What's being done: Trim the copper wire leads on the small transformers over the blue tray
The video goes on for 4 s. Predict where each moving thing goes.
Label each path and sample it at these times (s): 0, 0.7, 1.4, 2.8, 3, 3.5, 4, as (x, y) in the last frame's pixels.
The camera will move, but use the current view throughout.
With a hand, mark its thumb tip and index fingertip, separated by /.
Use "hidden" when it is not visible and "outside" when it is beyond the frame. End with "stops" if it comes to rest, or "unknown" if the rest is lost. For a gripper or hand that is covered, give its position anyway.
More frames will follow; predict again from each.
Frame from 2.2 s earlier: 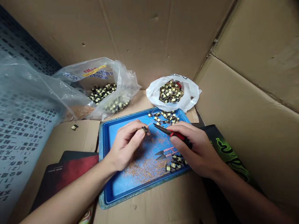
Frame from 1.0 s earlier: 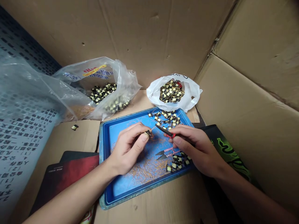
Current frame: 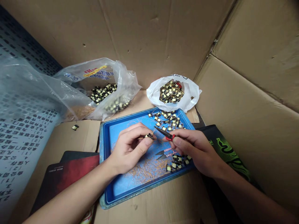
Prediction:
small black and yellow transformer: (149, 136) (150, 139) (150, 136) (147, 137) (144, 130) (148, 133) (148, 135)
left hand: (153, 140)/(155, 142) (154, 144)/(157, 142) (153, 142)/(158, 137) (149, 142)/(152, 144) (146, 135)/(148, 138) (150, 137)/(151, 142) (150, 138)/(152, 143)
right hand: (172, 138)/(167, 146) (170, 141)/(165, 145) (172, 139)/(171, 152) (171, 136)/(168, 126) (170, 135)/(165, 128) (169, 140)/(160, 141) (171, 139)/(163, 144)

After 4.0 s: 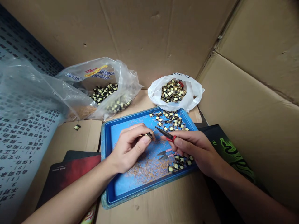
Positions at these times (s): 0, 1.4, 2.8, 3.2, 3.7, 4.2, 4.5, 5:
small black and yellow transformer: (149, 135) (148, 134) (161, 142) (161, 141) (161, 138) (159, 140) (159, 142) (161, 147)
red-handled needle-nose pliers: (173, 138) (169, 139) hidden hidden hidden (178, 142) stops
left hand: (151, 138)/(153, 143) (151, 140)/(153, 145) (161, 143)/(160, 149) (164, 146)/(160, 149) (163, 143)/(166, 139) (165, 151)/(161, 138) (163, 150)/(163, 137) (166, 155)/(166, 143)
right hand: (173, 140)/(165, 145) (168, 139)/(159, 136) (165, 138)/(162, 140) (166, 137)/(163, 139) (166, 137)/(164, 138) (167, 141)/(166, 142) (161, 147)/(164, 143) (162, 149)/(166, 149)

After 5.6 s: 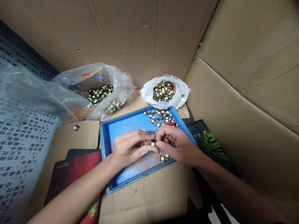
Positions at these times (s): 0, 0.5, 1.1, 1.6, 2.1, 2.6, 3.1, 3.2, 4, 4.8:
small black and yellow transformer: (153, 143) (153, 143) (153, 138) (153, 136) (153, 137) (153, 138) (146, 130) (145, 130) (136, 126) (138, 127)
red-handled needle-nose pliers: (164, 131) (164, 131) (164, 131) (164, 131) (164, 131) (164, 131) (164, 131) (161, 133) (158, 129) (156, 133)
left hand: (158, 154)/(155, 140) (158, 152)/(154, 140) (156, 146)/(155, 133) (156, 145)/(153, 135) (157, 145)/(152, 135) (154, 139)/(154, 148) (148, 128)/(152, 135) (146, 127)/(151, 135) (142, 128)/(144, 131) (143, 127)/(146, 132)
right hand: (158, 145)/(159, 145) (160, 140)/(160, 145) (160, 137)/(155, 137) (162, 138)/(158, 135) (156, 137)/(155, 139) (161, 137)/(161, 140) (162, 136)/(160, 132) (162, 135)/(161, 132) (163, 133)/(156, 125) (162, 136)/(154, 129)

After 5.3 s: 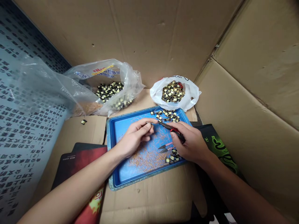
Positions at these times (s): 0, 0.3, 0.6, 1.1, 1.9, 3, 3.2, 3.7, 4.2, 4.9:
red-handled needle-nose pliers: (173, 129) (172, 130) (171, 131) (171, 132) (172, 132) (184, 124) (174, 130) (172, 133) (174, 130) (172, 131)
left hand: (154, 125)/(158, 123) (154, 125)/(156, 125) (153, 126)/(155, 126) (154, 127)/(156, 129) (155, 130)/(157, 132) (152, 127)/(154, 130) (153, 129)/(157, 131) (155, 128)/(158, 132) (155, 128)/(160, 131) (158, 129)/(163, 124)
right hand: (173, 133)/(166, 125) (172, 134)/(166, 126) (171, 135)/(164, 127) (172, 137)/(164, 128) (173, 137)/(164, 128) (179, 127)/(174, 120) (174, 132)/(167, 125) (171, 137)/(163, 129) (176, 131)/(169, 125) (172, 133)/(166, 125)

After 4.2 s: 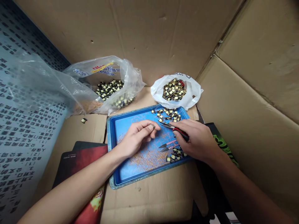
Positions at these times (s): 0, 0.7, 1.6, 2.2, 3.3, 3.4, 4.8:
small black and yellow transformer: (152, 126) (155, 126) (150, 118) (154, 121) (159, 128) (159, 128) (161, 130)
red-handled needle-nose pliers: (176, 129) (173, 130) (159, 150) stops
pink thread snips with black blades: (170, 146) (170, 146) (173, 144) (178, 132) (176, 132) (176, 132) (170, 132)
left hand: (156, 126)/(161, 130) (158, 128)/(164, 123) (153, 120)/(155, 114) (155, 123)/(158, 119) (162, 132)/(164, 126) (162, 133)/(165, 127) (164, 134)/(162, 128)
right hand: (177, 130)/(170, 124) (173, 132)/(167, 124) (178, 139)/(176, 139) (185, 131)/(182, 127) (169, 134)/(165, 130) (169, 134)/(166, 128) (167, 134)/(165, 123)

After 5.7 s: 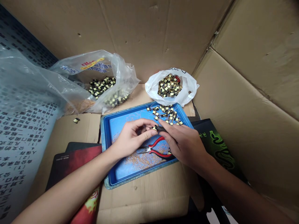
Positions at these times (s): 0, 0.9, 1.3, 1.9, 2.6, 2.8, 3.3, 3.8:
pink thread snips with black blades: (164, 129) (167, 130) (166, 131) (169, 133) (175, 128) (168, 133) stops
left hand: (158, 132)/(157, 127) (157, 131)/(157, 126) (154, 127)/(162, 124) (152, 127)/(155, 128) (154, 127)/(152, 130) (154, 125)/(152, 129) (155, 126)/(152, 131) (154, 127)/(153, 131)
right hand: (162, 133)/(159, 121) (165, 131)/(160, 120) (163, 133)/(160, 124) (161, 136)/(159, 130) (165, 130)/(165, 125) (161, 136)/(161, 130) (160, 137)/(160, 132) (162, 134)/(161, 128)

